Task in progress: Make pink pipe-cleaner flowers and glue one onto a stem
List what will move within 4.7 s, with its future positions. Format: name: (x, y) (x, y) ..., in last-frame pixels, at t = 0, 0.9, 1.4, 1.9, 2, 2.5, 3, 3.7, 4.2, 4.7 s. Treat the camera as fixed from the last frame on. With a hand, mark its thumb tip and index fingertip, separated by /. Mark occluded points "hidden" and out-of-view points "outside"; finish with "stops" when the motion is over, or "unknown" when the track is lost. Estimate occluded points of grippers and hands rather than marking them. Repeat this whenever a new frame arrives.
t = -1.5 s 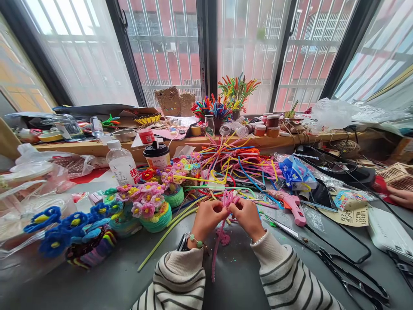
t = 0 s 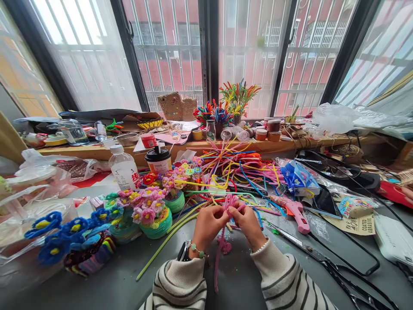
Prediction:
pink pipe-cleaner bundle: (230, 205) (232, 205) (230, 205) (231, 207) (232, 208) (235, 213) (238, 215) (219, 205) (236, 216) (237, 213)
left hand: (230, 211)/(231, 219) (228, 209)/(226, 216) (225, 207)/(225, 213) (233, 209)/(233, 221) (233, 210)/(231, 224) (237, 214)/(235, 233) (235, 210)/(235, 229) (219, 197)/(227, 200) (244, 222)/(237, 235) (241, 215)/(237, 228)
right hand: (228, 207)/(231, 211) (229, 207)/(230, 211) (230, 205)/(231, 210) (232, 204)/(233, 212) (233, 205)/(238, 217) (231, 204)/(223, 210) (240, 196)/(237, 206) (234, 201)/(229, 202) (238, 199)/(233, 212) (253, 195)/(247, 204)

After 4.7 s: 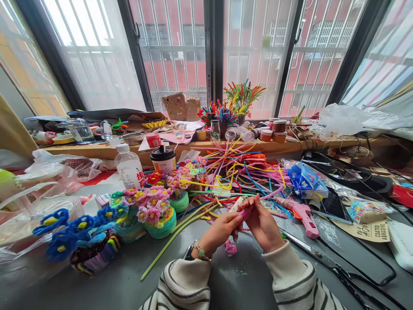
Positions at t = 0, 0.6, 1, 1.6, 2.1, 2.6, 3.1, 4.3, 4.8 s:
pink pipe-cleaner bundle: (243, 214) (241, 209) (242, 208) (234, 202) (237, 207) (237, 208) (232, 201) (229, 195) (227, 194)
large black-handled scissors: (336, 268) (336, 268) (336, 268) (336, 268) (336, 268) (336, 268) (336, 268) (338, 271) (313, 249)
left hand: (247, 215)/(243, 229) (236, 207)/(233, 222) (236, 209)/(239, 206) (225, 202)/(225, 201) (227, 207)/(222, 193) (227, 206)/(229, 198) (222, 202)/(222, 199) (219, 201)/(219, 197) (219, 202)/(219, 198)
right hand: (259, 195)/(253, 205) (259, 195)/(253, 196) (263, 193)/(257, 196) (269, 192)/(266, 192) (276, 190)/(272, 191) (274, 191)/(268, 193) (272, 194)/(272, 194) outside/(354, 284) unknown

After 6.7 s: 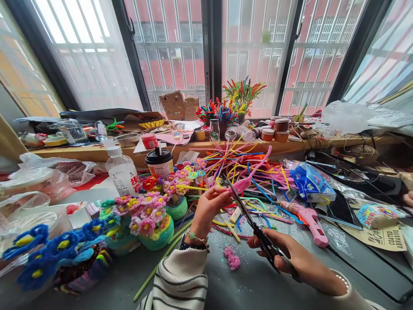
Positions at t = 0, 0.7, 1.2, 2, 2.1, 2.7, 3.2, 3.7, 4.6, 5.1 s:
pink pipe-cleaner bundle: (242, 184) (246, 193) (251, 192) (253, 193) (256, 193) (255, 197) (254, 199) (253, 199) (246, 192) (243, 190)
left hand: (230, 194)/(229, 193) (233, 195)/(231, 199) (240, 199)/(236, 203) (240, 199)/(238, 201) (242, 200)/(239, 202) (242, 201)/(238, 204) (243, 202)/(237, 205) (245, 203)/(239, 206) (233, 196)/(230, 199) (231, 195)/(228, 198)
right hand: (278, 264)/(252, 242) (261, 259)/(262, 257) (264, 261)/(256, 257) (264, 260)/(259, 257) (269, 263)/(259, 257) (263, 265)/(261, 261) (263, 267)/(261, 262) (264, 263)/(258, 259) (279, 266)/(262, 256) (281, 266)/(255, 256)

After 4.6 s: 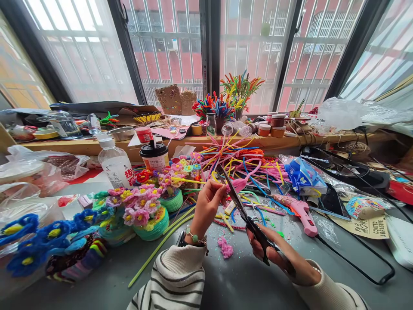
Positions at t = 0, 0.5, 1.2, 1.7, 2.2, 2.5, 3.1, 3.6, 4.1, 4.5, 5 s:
pink pipe-cleaner bundle: (239, 184) (237, 182) (228, 180) (230, 179) (240, 187) (237, 188) (235, 191) (237, 190) (230, 189) (234, 186) (234, 184)
large black-handled scissors: (248, 221) (246, 223) (244, 223) (242, 223) (246, 220) (246, 221) (242, 220) (241, 216) (239, 216) (244, 215) (244, 215)
left hand: (227, 188)/(224, 191) (224, 186)/(222, 190) (214, 183)/(212, 187) (217, 183)/(215, 185) (229, 188)/(227, 192) (229, 189)/(226, 193) (229, 191)/(225, 196) (228, 191)/(224, 197) (228, 190)/(223, 196) (228, 188)/(224, 193) (228, 188)/(225, 193)
right hand: (268, 251)/(253, 244) (270, 252)/(246, 244) (268, 252)/(245, 244) (265, 249)/(243, 246) (266, 243)/(245, 242) (256, 243)/(248, 245) (247, 240)/(246, 245) (252, 243)/(244, 241) (247, 240)/(242, 238) (250, 239)/(247, 233) (249, 240)/(245, 233)

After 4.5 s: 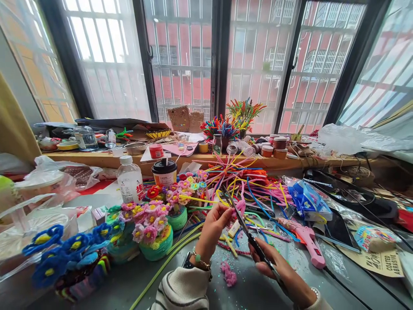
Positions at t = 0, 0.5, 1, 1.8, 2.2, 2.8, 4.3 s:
pink pipe-cleaner bundle: (241, 207) (241, 204) (244, 209) (245, 215) (245, 213) (244, 210) (249, 200)
large black-handled scissors: (250, 238) (249, 238) (254, 241) (256, 246) (254, 243) (254, 243) hidden
right hand: (256, 264)/(253, 258) (255, 265)/(251, 258) (264, 269)/(256, 263) (273, 278)/(263, 272) (266, 270)/(256, 268) (262, 271)/(260, 272) unknown

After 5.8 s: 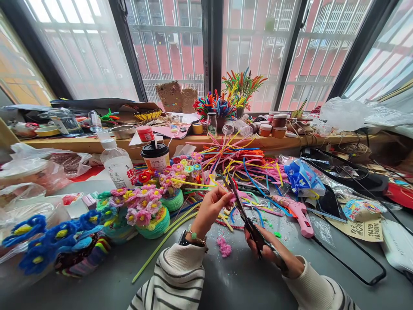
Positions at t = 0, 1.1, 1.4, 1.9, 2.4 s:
pink pipe-cleaner bundle: (239, 195) (238, 206) (244, 216) stops
large black-handled scissors: (248, 223) (248, 221) (252, 217) (272, 208) (268, 215)
left hand: (233, 194)/(228, 199) (232, 193)/(228, 197) (227, 190)/(224, 193) (227, 191)/(228, 187) (226, 192)/(227, 187)
right hand: (263, 249)/(249, 243) (266, 253)/(241, 236) (261, 243)/(245, 229) (273, 222)/(275, 221) (274, 224)/(275, 217)

